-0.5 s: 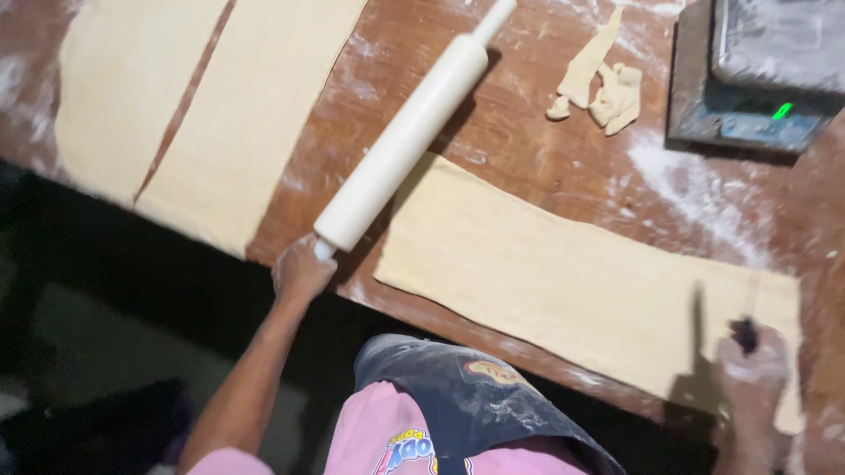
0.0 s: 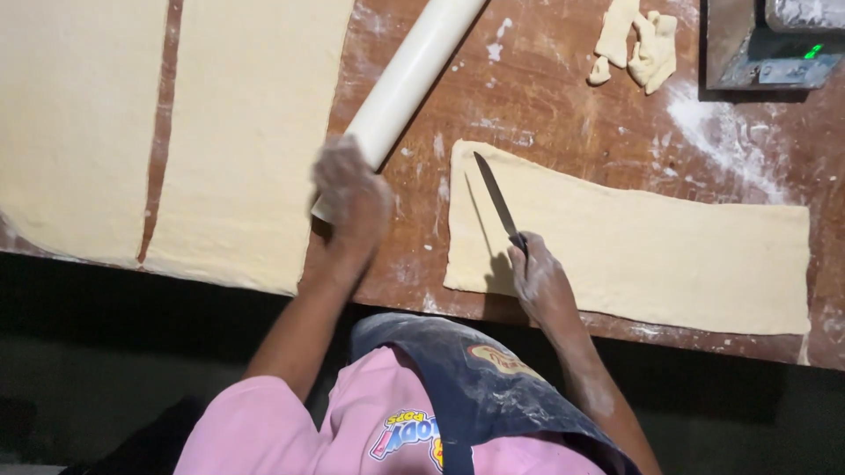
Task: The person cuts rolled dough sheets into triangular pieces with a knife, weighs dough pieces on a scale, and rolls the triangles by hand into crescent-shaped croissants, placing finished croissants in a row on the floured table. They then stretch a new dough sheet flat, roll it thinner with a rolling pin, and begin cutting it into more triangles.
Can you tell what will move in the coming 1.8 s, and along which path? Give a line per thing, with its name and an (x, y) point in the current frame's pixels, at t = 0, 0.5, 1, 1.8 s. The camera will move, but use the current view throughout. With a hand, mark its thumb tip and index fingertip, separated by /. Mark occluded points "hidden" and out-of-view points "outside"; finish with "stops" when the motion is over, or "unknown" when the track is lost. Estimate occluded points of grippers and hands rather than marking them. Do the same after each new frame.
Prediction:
black-handled knife: (504, 214) (480, 184) (513, 301) (517, 188)
left hand: (378, 184)/(364, 150) (473, 199)/(460, 156) (470, 184)/(462, 143) (505, 187)/(508, 145)
right hand: (514, 246)/(518, 242) (490, 215)/(495, 213) (524, 340)/(529, 329) (516, 223)/(521, 222)

